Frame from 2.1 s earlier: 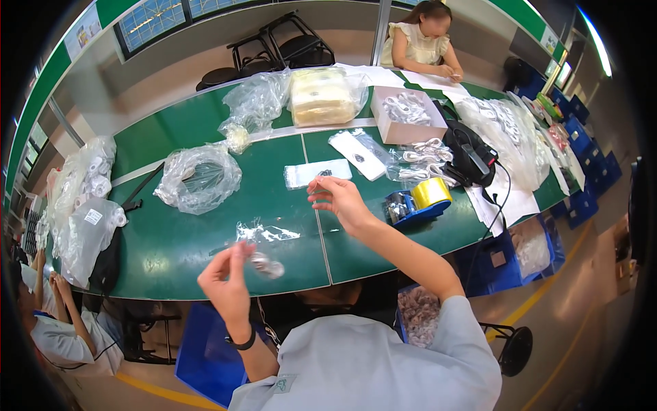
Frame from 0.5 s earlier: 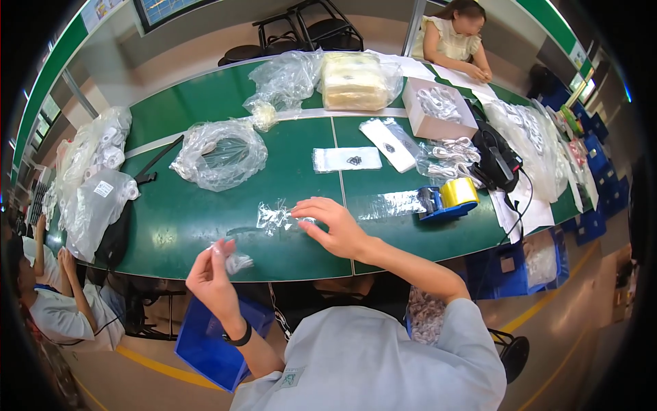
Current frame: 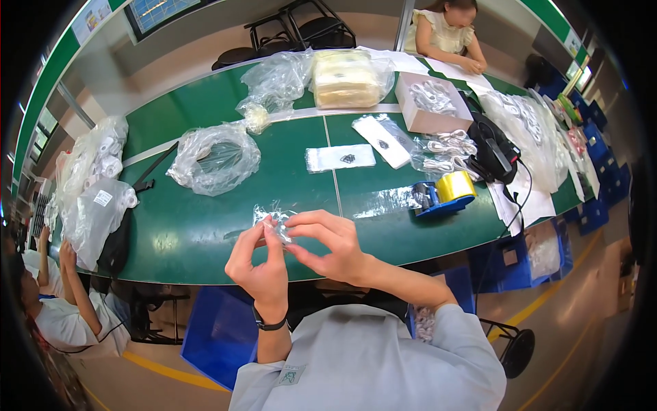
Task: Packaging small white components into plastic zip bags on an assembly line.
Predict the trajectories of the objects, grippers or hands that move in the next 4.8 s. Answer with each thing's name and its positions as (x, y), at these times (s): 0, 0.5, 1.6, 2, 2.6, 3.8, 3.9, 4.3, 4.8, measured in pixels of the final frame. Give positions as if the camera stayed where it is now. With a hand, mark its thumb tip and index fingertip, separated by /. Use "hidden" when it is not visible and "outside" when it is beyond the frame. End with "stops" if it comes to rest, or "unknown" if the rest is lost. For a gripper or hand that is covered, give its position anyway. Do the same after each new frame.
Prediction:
clear bag with coiled white cable: (280, 232) (301, 241) (318, 250) (321, 242) (328, 233) (324, 237) (324, 241) (336, 260) (340, 267)
left hand: (266, 225)/(266, 221) (282, 229)/(284, 220) (298, 235)/(292, 221) (304, 227)/(297, 213) (320, 237)/(307, 214) (301, 228)/(300, 225) (299, 229)/(299, 228) (311, 255)/(311, 247) (309, 264)/(317, 259)
right hand: (292, 247)/(293, 229) (309, 227)/(307, 222) (326, 226)/(325, 216) (330, 224)/(329, 219) (340, 221)/(336, 220) (342, 222)/(338, 218) (343, 222)/(337, 217) (358, 243)/(348, 234) (374, 252)/(360, 255)

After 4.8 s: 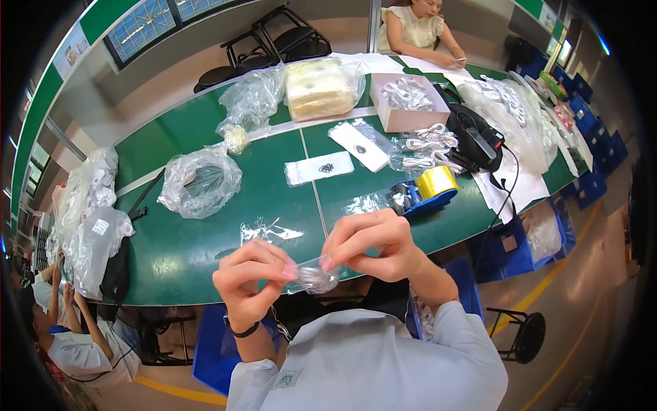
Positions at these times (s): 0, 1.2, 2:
clear bag with coiled white cable: (314, 277) (306, 261) (344, 218)
left hand: (286, 276)/(289, 271) (287, 266)/(278, 233) (311, 221)/(316, 215)
right hand: (348, 260)/(331, 264) (330, 256)/(322, 249) (350, 208)/(348, 207)

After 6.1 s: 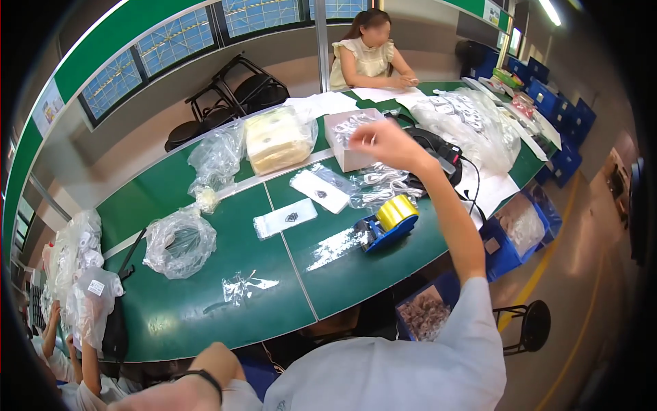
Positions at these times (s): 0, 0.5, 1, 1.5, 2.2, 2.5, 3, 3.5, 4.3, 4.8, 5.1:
clear bag with coiled white cable: (378, 196) (379, 193) (317, 214) (293, 248) (306, 262) (289, 270) (291, 281) (271, 294) (222, 337) (222, 334) (230, 314)
right hand: (356, 147)/(357, 144) (371, 201)/(369, 187) (320, 207)/(303, 194) (301, 218)/(288, 211) (293, 238)/(301, 235) (287, 255)/(281, 248) (291, 263)/(291, 257) (284, 237)/(282, 243) (250, 286)/(244, 278) (268, 299)/(263, 291) (254, 315)/(243, 300)

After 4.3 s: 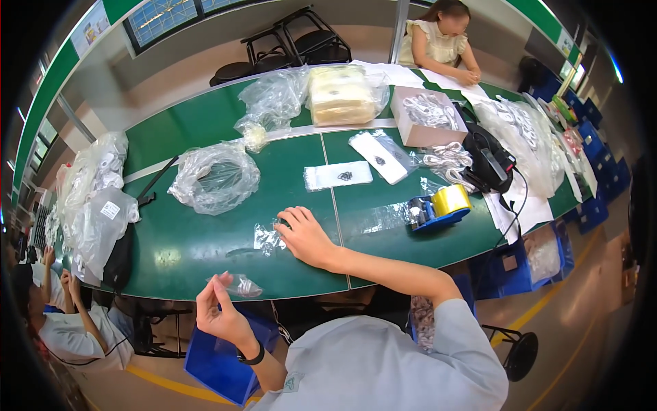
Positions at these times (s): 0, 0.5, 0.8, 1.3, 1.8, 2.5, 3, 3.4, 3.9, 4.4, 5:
clear bag with coiled white cable: (244, 287) (245, 283) (263, 264) (305, 261) (320, 260) (349, 263) (359, 284) (360, 275) (369, 289) (365, 273) (363, 268)
left hand: (214, 282)/(215, 276) (221, 277)/(221, 270) (244, 261)/(243, 256) (274, 257)/(272, 248) (294, 249)/(299, 245) (319, 247)/(324, 236) (328, 279)/(347, 277) (324, 273)/(345, 273) (341, 294)/(355, 295) (337, 282)/(346, 276) (367, 262)/(365, 235)
right hand: (283, 238)/(279, 228) (300, 255)/(296, 246) (289, 270)/(281, 251) (313, 252)/(311, 246) (333, 244)/(330, 239) (376, 247)/(368, 238) (399, 265)/(385, 269) (405, 269)/(389, 271) (400, 284)/(400, 279) (395, 272)/(397, 265) (379, 260)/(375, 260)

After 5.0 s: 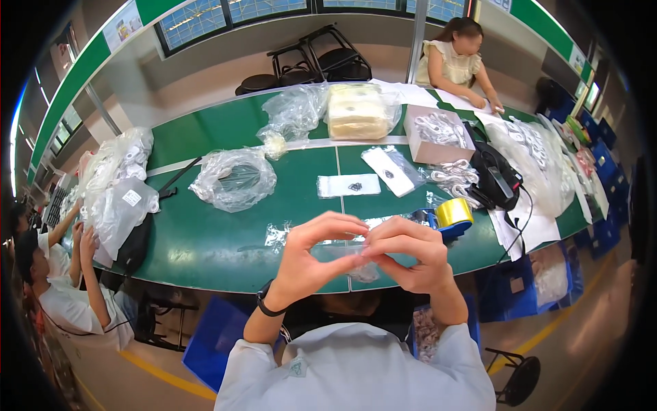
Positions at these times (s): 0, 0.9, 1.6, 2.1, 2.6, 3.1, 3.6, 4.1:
clear bag with coiled white cable: (362, 267) (353, 256) (437, 130) hidden hidden hidden hidden hidden
clear bag with coiled white cable: hidden hidden (446, 179) (437, 176) (366, 186) (320, 221) (327, 245) (334, 250)
left hand: (363, 256)/(362, 232) (337, 234)/(339, 233) (302, 229)/(305, 226) (299, 237)/(304, 237) (332, 215)/(331, 198) (312, 207)/(316, 202) (318, 223)/(324, 220) (327, 229)/(330, 229)
right hand: (373, 255)/(368, 251) (385, 238)/(386, 236) (446, 122)/(451, 115) (442, 184)/(446, 175) (365, 203)/(382, 191) (328, 224)/(347, 209) (327, 226)/(325, 215) (337, 230)/(337, 224)

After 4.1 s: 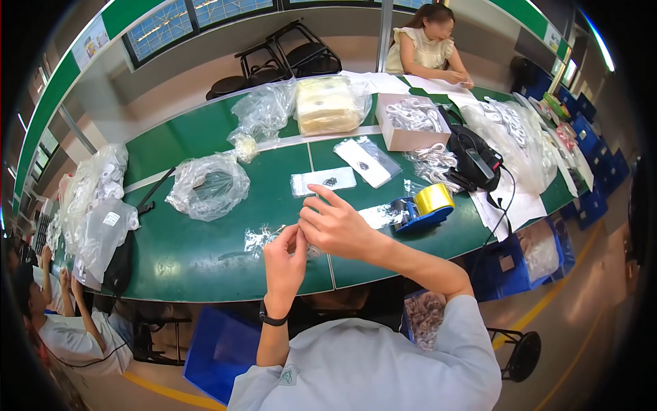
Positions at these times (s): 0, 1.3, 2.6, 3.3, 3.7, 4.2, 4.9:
clear bag with coiled white cable: (311, 250) (236, 285) (251, 283) (287, 256) (300, 266) (311, 257) (316, 274)
left hand: (302, 230)/(306, 228) (207, 277)/(217, 271) (230, 272)/(238, 267) (274, 253)/(278, 245) (280, 252)/(283, 250) (285, 246)/(289, 241) (288, 276)/(296, 269)
right hand: (312, 229)/(312, 223) (274, 239)/(272, 234) (282, 249)/(276, 239) (292, 255)/(295, 248) (313, 249)/(312, 244) (318, 235)/(314, 231) (346, 260)/(329, 260)

